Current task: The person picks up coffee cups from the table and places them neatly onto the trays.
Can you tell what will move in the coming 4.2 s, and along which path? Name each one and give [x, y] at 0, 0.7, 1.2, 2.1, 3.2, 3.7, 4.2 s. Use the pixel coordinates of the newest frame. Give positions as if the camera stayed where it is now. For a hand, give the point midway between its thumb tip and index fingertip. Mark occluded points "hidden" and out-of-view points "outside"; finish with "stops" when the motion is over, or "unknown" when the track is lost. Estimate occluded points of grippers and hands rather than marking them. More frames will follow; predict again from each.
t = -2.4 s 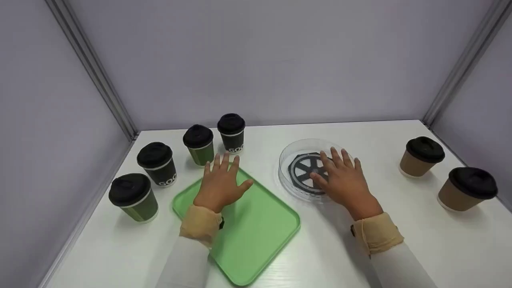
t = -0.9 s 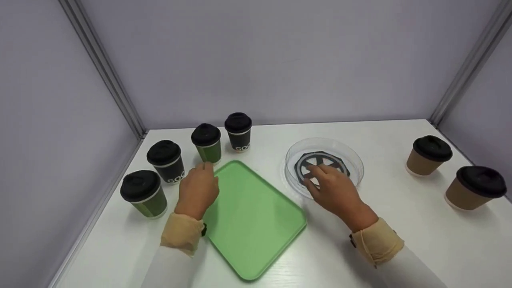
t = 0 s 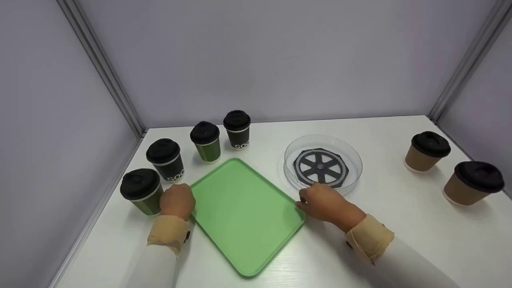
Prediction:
left hand: [188, 196] [197, 185] [203, 174] [209, 168] [205, 191] stops
right hand: [300, 203] [306, 215] [300, 230] [296, 234] [269, 167] [276, 165] [277, 173]

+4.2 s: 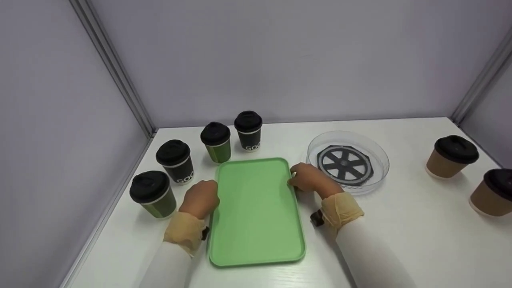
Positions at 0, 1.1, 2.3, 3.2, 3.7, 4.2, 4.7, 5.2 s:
green coffee cup with black lid: [154, 194] [154, 194] [166, 185] [207, 169] [239, 164] [256, 159] [270, 158] [270, 157]
left hand: [214, 196] [164, 169] [167, 178] [207, 162] [239, 156] [256, 151] [270, 151] [270, 149]

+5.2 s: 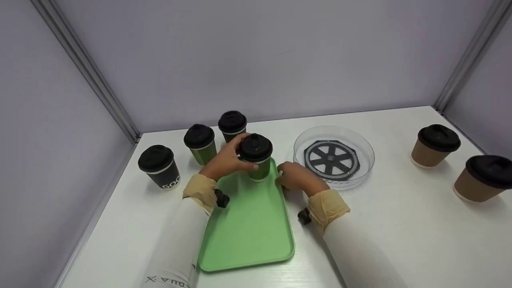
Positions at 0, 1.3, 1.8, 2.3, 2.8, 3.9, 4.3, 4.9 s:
black lidded coffee cup with white lettering: [160, 167] [160, 167] [160, 167] [160, 167] [160, 167] [161, 169] [163, 168] [178, 164]
left hand: [256, 149] [250, 150] [238, 149] [208, 144] [174, 148] [156, 164] [168, 166] [181, 162]

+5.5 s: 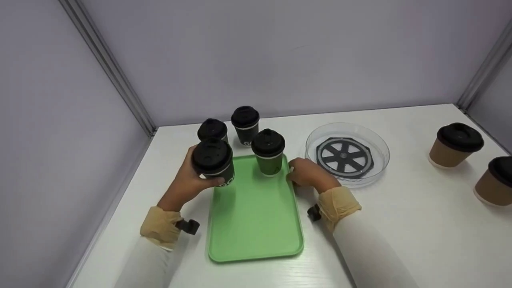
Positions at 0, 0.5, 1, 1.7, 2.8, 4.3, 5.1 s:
black lidded coffee cup with white lettering: [215, 162] [231, 170] [245, 179] [265, 196] [277, 208] stops
left hand: [218, 161] [233, 169] [246, 178] [266, 192] [277, 204] [271, 203] [224, 154]

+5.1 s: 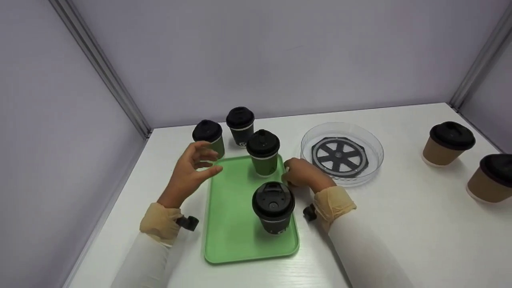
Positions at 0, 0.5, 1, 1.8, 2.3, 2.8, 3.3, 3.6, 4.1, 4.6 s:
green coffee cup with black lid: [210, 139] [210, 139] [210, 139] [210, 140] [206, 140] [203, 138] [209, 146] [214, 150] [223, 155] [223, 160]
left hand: [219, 155] [204, 141] [201, 134] [209, 136] [205, 137] [202, 136] [208, 143] [213, 147] [222, 152] [222, 156]

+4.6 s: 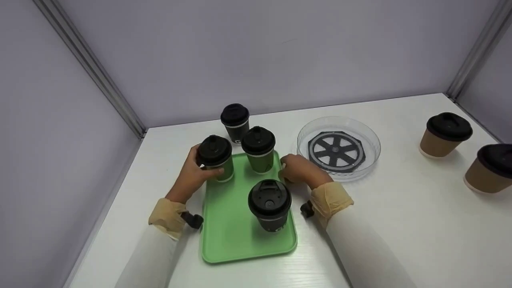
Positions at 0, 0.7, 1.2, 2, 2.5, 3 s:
left hand: [217, 155] [218, 156] [218, 156] [218, 157] [200, 141] [206, 116]

